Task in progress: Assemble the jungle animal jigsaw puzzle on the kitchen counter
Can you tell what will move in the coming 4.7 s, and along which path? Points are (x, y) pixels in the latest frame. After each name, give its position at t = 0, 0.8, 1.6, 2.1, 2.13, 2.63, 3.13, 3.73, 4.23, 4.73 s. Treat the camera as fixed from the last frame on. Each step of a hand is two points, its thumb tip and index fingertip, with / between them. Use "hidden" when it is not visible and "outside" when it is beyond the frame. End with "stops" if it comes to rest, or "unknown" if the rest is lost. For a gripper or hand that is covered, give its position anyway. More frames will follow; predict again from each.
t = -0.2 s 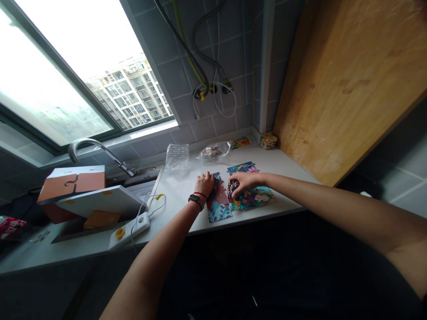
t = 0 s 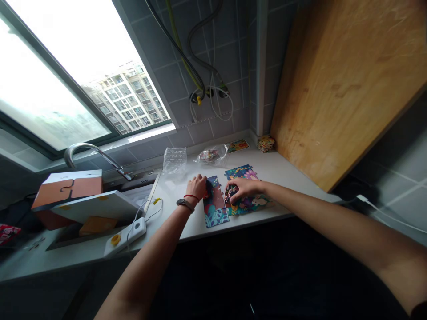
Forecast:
stack of jigsaw pieces: (231, 192) (240, 182) (237, 188) (241, 176) (241, 176) (241, 178) stops
puzzle section with red animal and leaves: (215, 205) (226, 191) (226, 191) (226, 191) (226, 191) (226, 191) (226, 191) (226, 191) (226, 205) (225, 206)
small bunch of dark jigsaw pieces: hidden hidden hidden hidden hidden (245, 209) (210, 182) stops
left hand: (208, 182)/(206, 179) (227, 200)/(225, 205) (232, 198)/(232, 190) (240, 214)/(235, 203) (239, 213)/(235, 203) (242, 205)/(237, 201) (210, 180)/(209, 178) stops
right hand: (230, 204)/(228, 193) (237, 193)/(230, 180) (235, 198)/(231, 186) (235, 183)/(235, 171) (235, 184)/(235, 171) (235, 187)/(233, 175) stops

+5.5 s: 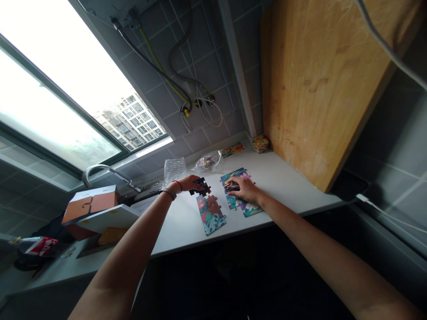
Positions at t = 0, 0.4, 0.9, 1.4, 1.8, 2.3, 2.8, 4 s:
small bunch of dark jigsaw pieces: (202, 186) (208, 194) (210, 195) (209, 195) (209, 194) (205, 189) (211, 201) (217, 202)
left hand: (204, 188)/(202, 187) (209, 199)/(207, 197) (212, 199)/(211, 194) (210, 205)/(210, 194) (210, 205)/(210, 193) (207, 195)/(206, 187) (214, 207)/(211, 201) (218, 224)/(219, 194)

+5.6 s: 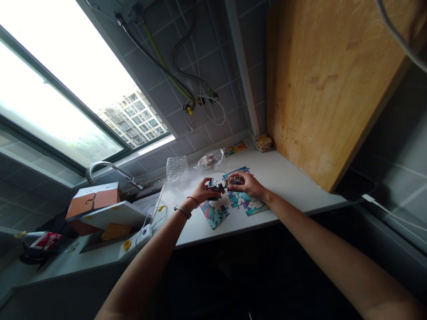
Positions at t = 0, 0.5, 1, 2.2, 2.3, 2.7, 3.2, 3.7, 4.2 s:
stack of jigsaw pieces: (235, 181) (232, 181) (233, 184) (222, 189) (223, 189) (226, 186) (227, 188) (235, 177) (229, 185)
right hand: (228, 188)/(228, 178) (230, 187)/(231, 178) (228, 191)/(229, 177) (224, 194)/(217, 184) (224, 194)/(218, 184) (223, 190)/(223, 180) (221, 194)/(219, 186) (228, 177)/(233, 171) (223, 190)/(224, 182)

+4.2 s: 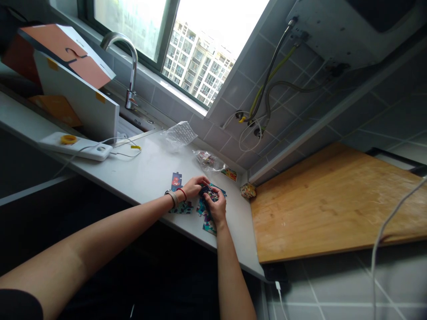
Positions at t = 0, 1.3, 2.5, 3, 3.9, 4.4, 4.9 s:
stack of jigsaw pieces: (212, 195) (200, 196) (216, 189) (214, 192) (212, 192) stops
puzzle section with red animal and leaves: (179, 194) (179, 194) (186, 193) (186, 196) (189, 198) (187, 201) (185, 200)
left hand: (204, 188)/(208, 184) (204, 165)/(209, 167) (187, 170)/(188, 172) (183, 185)/(188, 178) (188, 183)/(188, 179) (183, 198)/(186, 188) (173, 213)/(189, 188)
right hand: (206, 193)/(210, 188) (191, 200)/(193, 187) (209, 188)/(212, 182) (206, 192)/(209, 184) (204, 194)/(208, 185) stops

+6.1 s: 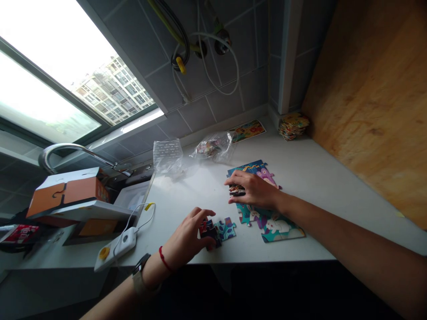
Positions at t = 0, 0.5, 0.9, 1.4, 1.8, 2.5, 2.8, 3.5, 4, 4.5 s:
stack of jigsaw pieces: (237, 189) (237, 188) (237, 187) (237, 188) (237, 187) (242, 173) (240, 174) (244, 180) (246, 169) (203, 139)
puzzle section with red animal and leaves: (216, 230) (216, 232) (218, 233) (223, 228) (223, 232) (234, 191) hidden hidden hidden hidden
left hand: (209, 241)/(215, 218) (210, 245)/(215, 224) (218, 243)/(224, 224) (225, 240)/(227, 213) (227, 244)/(226, 220) (243, 199)/(230, 173) (250, 185)/(236, 164) (247, 193)/(239, 173) (246, 195)/(237, 164) (246, 189)/(243, 177)
right hand: (229, 203)/(224, 187) (229, 202)/(224, 186) (230, 201)/(225, 185) (229, 201)/(224, 186) (229, 200)/(224, 185) (229, 180)/(230, 166) (235, 167)/(234, 160) (234, 191)/(228, 168) (237, 176)/(242, 156) (191, 138)/(201, 128)

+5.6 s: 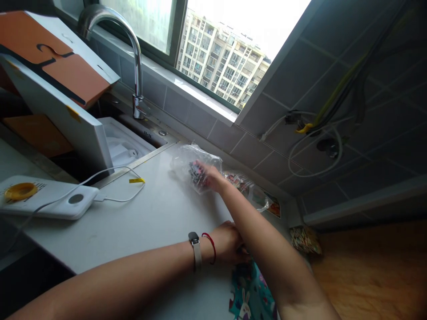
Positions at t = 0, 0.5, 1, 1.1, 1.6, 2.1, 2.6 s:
right hand: (194, 158)/(190, 166) (197, 164)/(198, 174) (248, 215)/(240, 211) (261, 228)/(253, 225) (257, 255)/(260, 235) (265, 250)/(267, 244) (263, 244)/(264, 242)

